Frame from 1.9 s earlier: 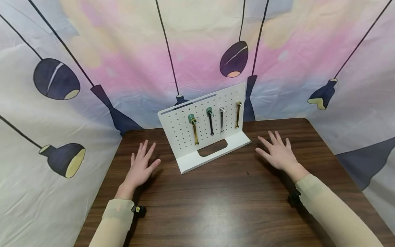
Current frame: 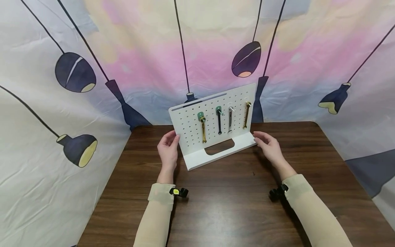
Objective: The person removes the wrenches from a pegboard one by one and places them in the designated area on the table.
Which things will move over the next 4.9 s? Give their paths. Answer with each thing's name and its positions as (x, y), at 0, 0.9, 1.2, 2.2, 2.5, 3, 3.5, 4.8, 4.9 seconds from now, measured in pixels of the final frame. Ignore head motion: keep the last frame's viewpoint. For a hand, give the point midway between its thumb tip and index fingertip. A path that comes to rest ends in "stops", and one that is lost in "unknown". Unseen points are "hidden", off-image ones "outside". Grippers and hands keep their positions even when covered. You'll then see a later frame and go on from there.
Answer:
gold wrench: (246, 116) (246, 116) (246, 116) (246, 116) (246, 116) (245, 117) (248, 120) (252, 122) (252, 123)
right hand: (250, 135) (248, 130) (249, 127) (244, 115) (243, 116) (241, 118) (243, 119) (247, 123) (247, 123)

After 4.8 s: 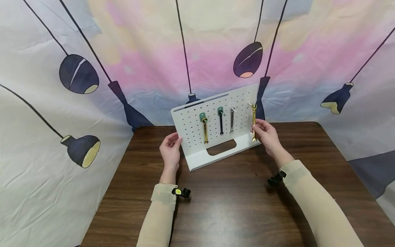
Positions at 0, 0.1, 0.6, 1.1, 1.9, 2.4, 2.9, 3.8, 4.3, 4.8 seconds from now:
gold wrench: (254, 123) (254, 123) (254, 122) (255, 122) (256, 141) (260, 155) (261, 160) (261, 163) stops
right hand: (249, 124) (249, 124) (249, 123) (249, 123) (251, 141) (254, 155) (256, 160) (256, 164) stops

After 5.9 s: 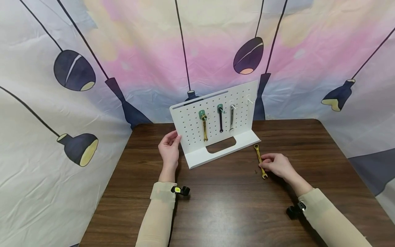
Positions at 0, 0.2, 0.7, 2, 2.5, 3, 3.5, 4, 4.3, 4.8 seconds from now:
right hand: (257, 163) (257, 162) (257, 162) (258, 161) (258, 148) (245, 138) (235, 126) (229, 120) (228, 121) (226, 121)

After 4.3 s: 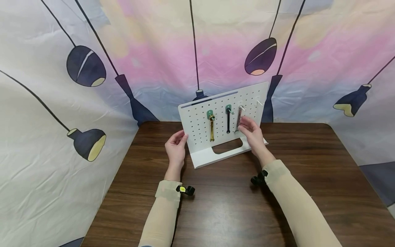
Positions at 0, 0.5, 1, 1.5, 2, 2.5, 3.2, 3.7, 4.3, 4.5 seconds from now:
silver wrench: (238, 119) (237, 121) (238, 123) (241, 127) (242, 130) (246, 130) stops
right hand: (236, 122) (233, 122) (233, 125) (236, 129) (238, 130) (241, 130) stops

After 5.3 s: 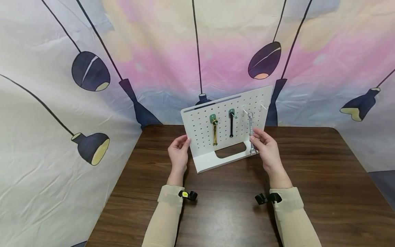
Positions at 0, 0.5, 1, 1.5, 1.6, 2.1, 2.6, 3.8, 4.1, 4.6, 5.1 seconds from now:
silver wrench: (251, 133) (251, 133) (258, 142) (271, 156) (274, 158) (281, 165) (280, 170) stops
right hand: (248, 133) (248, 133) (255, 141) (267, 154) (269, 156) (275, 164) (275, 169) stops

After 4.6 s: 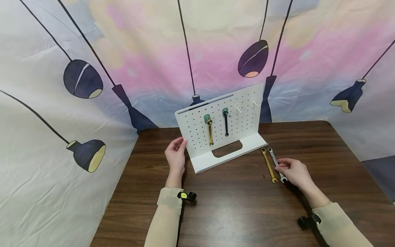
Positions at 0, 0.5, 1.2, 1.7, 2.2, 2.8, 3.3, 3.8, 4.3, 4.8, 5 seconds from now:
right hand: (273, 165) (272, 166) (273, 167) (273, 166) (273, 166) (275, 160) (260, 151) (236, 143) (225, 132) (222, 128) (222, 128)

